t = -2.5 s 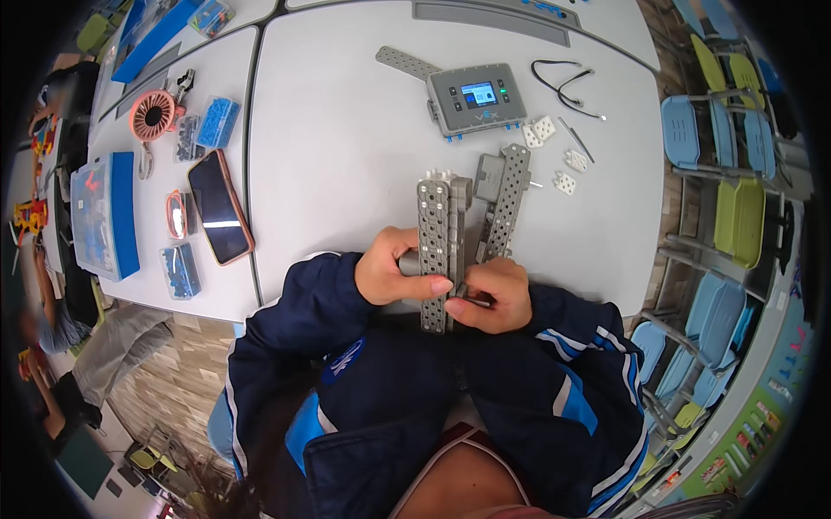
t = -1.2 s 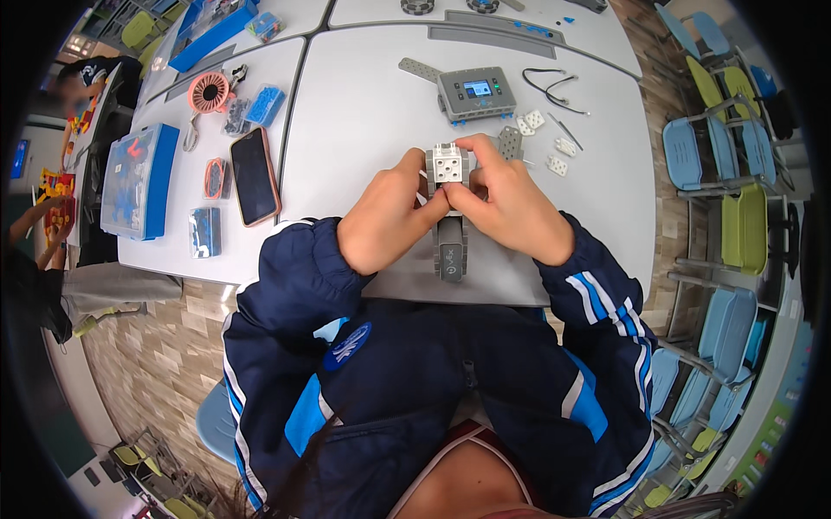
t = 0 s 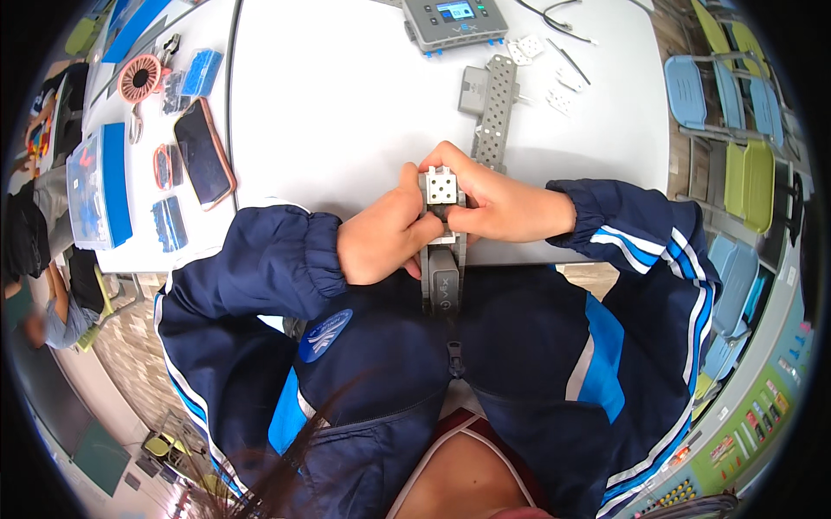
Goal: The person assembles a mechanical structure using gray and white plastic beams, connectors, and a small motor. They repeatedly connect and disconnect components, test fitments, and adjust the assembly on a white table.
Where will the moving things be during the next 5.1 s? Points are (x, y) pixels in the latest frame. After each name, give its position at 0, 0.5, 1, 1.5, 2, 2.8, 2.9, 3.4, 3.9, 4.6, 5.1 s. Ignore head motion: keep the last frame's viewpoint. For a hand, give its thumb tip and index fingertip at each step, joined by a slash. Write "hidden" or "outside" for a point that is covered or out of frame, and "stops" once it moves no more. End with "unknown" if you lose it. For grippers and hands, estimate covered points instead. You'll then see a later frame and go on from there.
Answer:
gray motor and beam assembly: (443, 247) (442, 267) (437, 277) (430, 210) (427, 224) (381, 172) (374, 172) (395, 177) (469, 222) (467, 264) (460, 239)
long gray perforated beam: (462, 247) (461, 268) (454, 274) (454, 191) (450, 208) (565, 51) (562, 52) (550, 61) stops
small white corner connector: (444, 237) (444, 260) (437, 262) (432, 187) (425, 216) (347, 135) (332, 140) (381, 197) (467, 271) hidden hidden
small white corner connector: hidden hidden hidden (440, 285) (438, 265) (435, 225) (433, 222) (455, 195) (477, 168) (436, 261) (483, 219)
chunky white connector: (441, 187) (442, 210) (428, 217) (425, 132) (415, 156) (306, 99) (287, 108) (329, 253) (462, 299) (441, 293) (428, 289)
left hand: (437, 214)/(436, 196) (438, 235)/(436, 213) (430, 242)/(433, 212) (433, 183)/(415, 151) (461, 298)/(427, 179) (318, 190)/(361, 83) (313, 176)/(346, 88) (433, 208)/(362, 132) (394, 223)/(374, 101) (469, 286)/(456, 244) (475, 264)/(467, 214)
right hand: (452, 217)/(419, 185) (452, 238)/(418, 204) (458, 280)/(457, 194) (452, 282)/(450, 204) (451, 293)/(441, 213) (578, 97)/(580, 71) (579, 93)/(582, 68) (445, 194)/(426, 153) (471, 232)/(479, 179) (457, 293)/(471, 261) (463, 261)/(466, 224)

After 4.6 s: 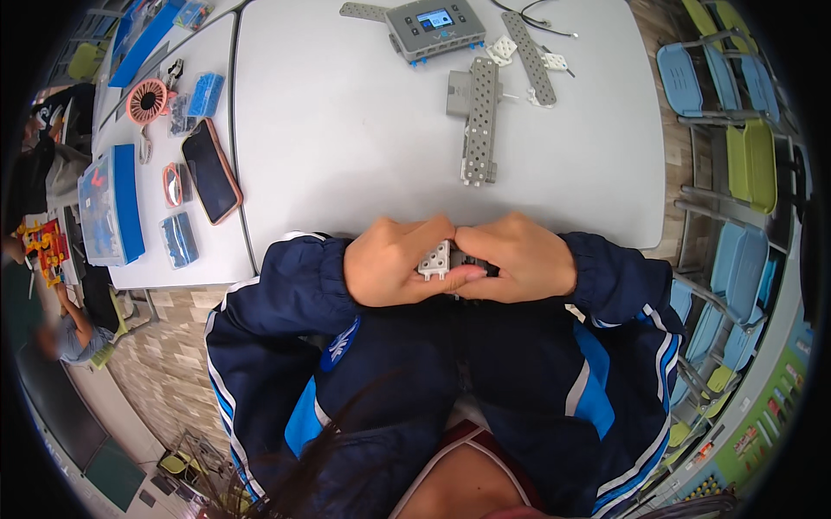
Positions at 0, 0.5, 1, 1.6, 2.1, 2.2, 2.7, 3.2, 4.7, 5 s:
gray motor and beam assembly: (465, 261) (455, 235) (441, 226) (436, 215) (458, 244) (453, 251) (459, 271) (455, 278) (378, 135) (379, 101)
long gray perforated beam: hidden hidden (427, 238) (415, 222) hidden hidden hidden hidden (584, 146) (584, 146)
small white corner connector: hidden hidden (431, 267) (407, 237) hidden hidden hidden hidden hidden hidden
small white corner connector: (435, 259) (476, 211) (477, 167) (462, 148) (461, 187) (449, 200) (463, 227) (467, 243) hidden hidden
chunky white connector: (438, 285) (426, 283) (410, 303) (385, 273) (444, 290) hidden hidden hidden (604, 126) (604, 126)
left hand: (468, 282)/(453, 242) (470, 258)/(460, 210) (466, 233)/(468, 204) (430, 155)/(463, 189) (464, 274)/(419, 142) (484, 306)/(470, 161) (484, 302)/(495, 203) (475, 312)/(483, 203) (397, 112)/(357, 86) (436, 97)/(373, 54)
right hand: (457, 290)/(469, 257) (459, 256)/(460, 220) (474, 190)/(472, 157) (473, 173)/(445, 152) (476, 217)/(489, 200) (462, 230)/(480, 210) (469, 260)/(485, 239) (474, 267)/(467, 238) (412, 160)/(425, 127) (417, 143)/(418, 114)

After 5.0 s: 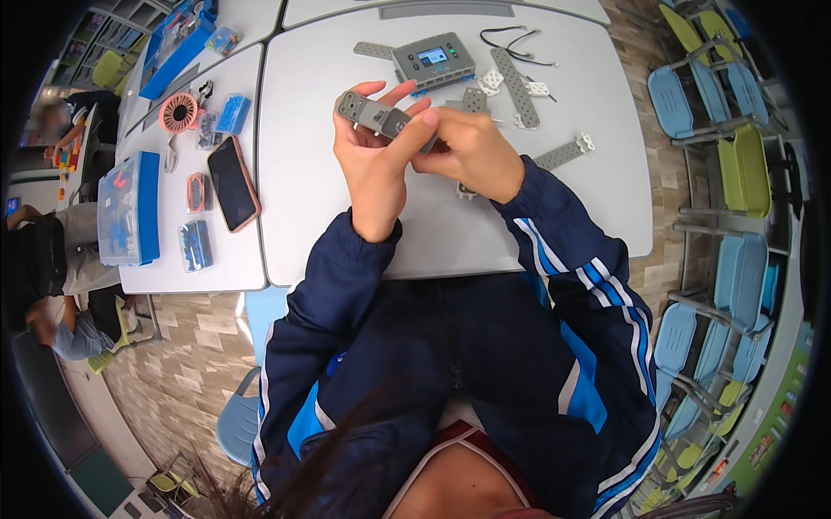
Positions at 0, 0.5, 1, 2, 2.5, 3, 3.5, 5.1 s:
gray motor and beam assembly: (384, 122) (389, 106) (372, 117) (448, 126) (466, 137) (460, 104) outside outside
long gray perforated beam: (556, 157) (556, 157) (556, 157) (556, 157) (556, 157) (556, 157) (556, 157) (492, 193)
small white corner connector: hidden (477, 106) (532, 96) (537, 87) stops
small white corner connector: hidden (517, 176) (517, 176) (517, 176) (517, 176) (517, 176) (517, 176) (511, 123)
chunky white connector: (584, 143) (584, 143) (584, 143) (584, 143) (584, 143) (584, 143) (584, 143) (482, 261)
left hand: (429, 116)/(380, 83) (377, 70)/(374, 56) (308, 73)/(393, 68) (468, 167)/(413, 66) (408, 161)/(438, 77) (351, 112)/(449, 89) (339, 131)/(369, 123) (497, 156)/(500, 135)
right hand: (416, 160)/(417, 134) (474, 85)/(465, 79) (524, 96)/(525, 87) (465, 139)/(466, 98) (504, 150)/(491, 92) (506, 111)/(505, 76) outside (515, 128)/(515, 113)

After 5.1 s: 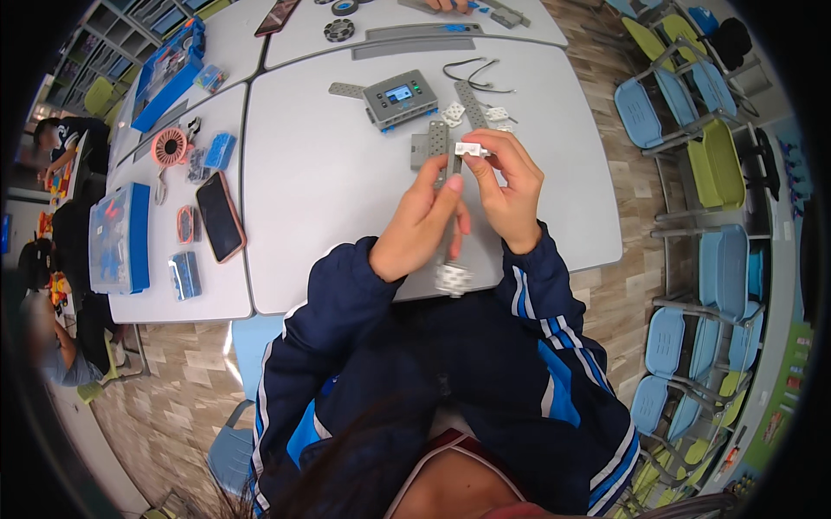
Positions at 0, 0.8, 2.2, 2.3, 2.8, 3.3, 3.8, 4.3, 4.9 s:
gray motor and beam assembly with white connectors: (435, 148) (435, 148) (435, 148) (435, 148) (435, 148) (435, 148) (432, 164) (428, 175) (434, 190)
long gray perforated beam: (454, 214) (411, 210) (335, 235) (302, 224) (375, 159) (532, 75) (528, 89) stops
chunky white connector: (452, 279) (422, 280) (442, 206) (477, 195) (487, 160) stops
left hand: (456, 180)/(461, 161) (403, 176)/(412, 157) (296, 208)/(322, 235) (258, 194)/(286, 222) (364, 143)/(360, 119) (423, 140)/(400, 104) (444, 197)/(408, 146) (443, 212)/(407, 163) (445, 218)/(415, 170)
right hand: (472, 153)/(471, 139) (480, 134)/(478, 149) (452, 174)/(447, 198) (482, 164)/(475, 185) (475, 166)/(489, 138) (530, 98)/(538, 85) (518, 112)/(522, 99) (454, 135)/(446, 131) (458, 139)/(429, 139)

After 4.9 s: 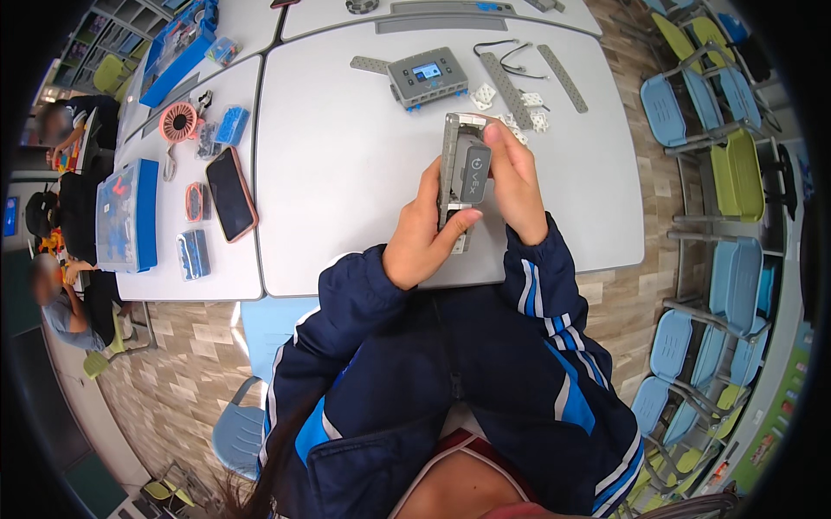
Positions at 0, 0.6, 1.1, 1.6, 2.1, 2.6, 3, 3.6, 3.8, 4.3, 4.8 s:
gray motor and beam assembly with white connectors: (465, 178) (453, 203) (433, 185) (439, 207) (439, 193) (435, 178) (433, 171) (434, 204) (441, 214) (433, 215) (412, 166)
left hand: (473, 207)/(443, 153) (442, 214)/(435, 160) (431, 192)/(428, 145) (434, 215)/(417, 167) (428, 198)/(434, 167) (430, 189)/(420, 150) (423, 178)/(425, 152) (473, 226)/(428, 163) (470, 238)/(430, 174) (454, 204)/(429, 172) (430, 148)/(391, 128)
right hand: (493, 124)/(461, 122) (471, 145)/(458, 136) (456, 207)/(455, 143) (451, 213)/(445, 171) (448, 198)/(435, 161) (448, 187)/(437, 145) (450, 187)/(441, 137) (449, 184)/(440, 161) (458, 199)/(446, 176) (460, 190)/(447, 145) (438, 216)/(439, 191)

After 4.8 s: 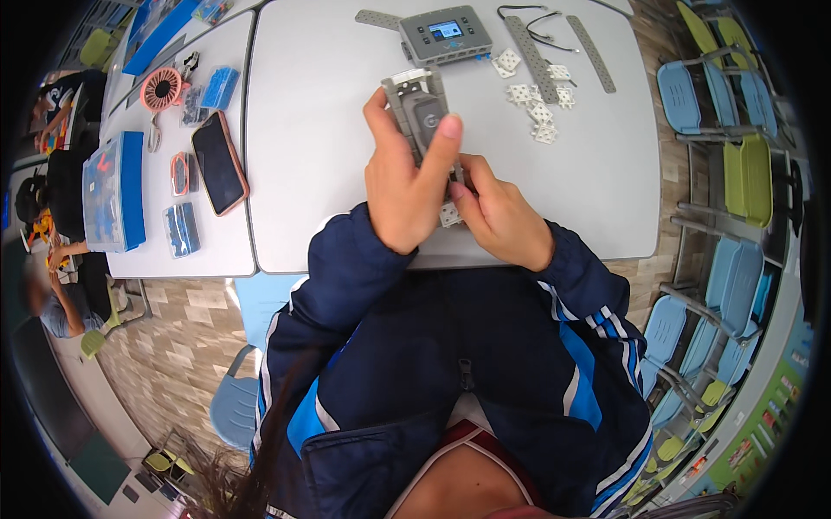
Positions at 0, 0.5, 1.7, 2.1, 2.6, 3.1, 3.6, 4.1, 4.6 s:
gray motor and beam assembly with white connectors: (430, 140) (448, 148) (449, 145) (446, 142) (448, 146) (449, 145) (450, 142) (442, 176) (428, 100)
left hand: (451, 120)/(403, 92) (467, 130)/(432, 92) (464, 130)/(437, 102) (478, 140)/(440, 94) (470, 147)/(457, 102) (470, 150)/(461, 109) (477, 141)/(457, 101) (462, 212)/(465, 126) (395, 122)/(432, 69)
right hand: (452, 193)/(454, 164) (463, 196)/(470, 187) (453, 193)/(451, 169) (438, 186)/(427, 168) (441, 192)/(427, 161) (443, 193)/(429, 169) (439, 189)/(432, 155) (485, 138)/(468, 109) (497, 140)/(485, 131)

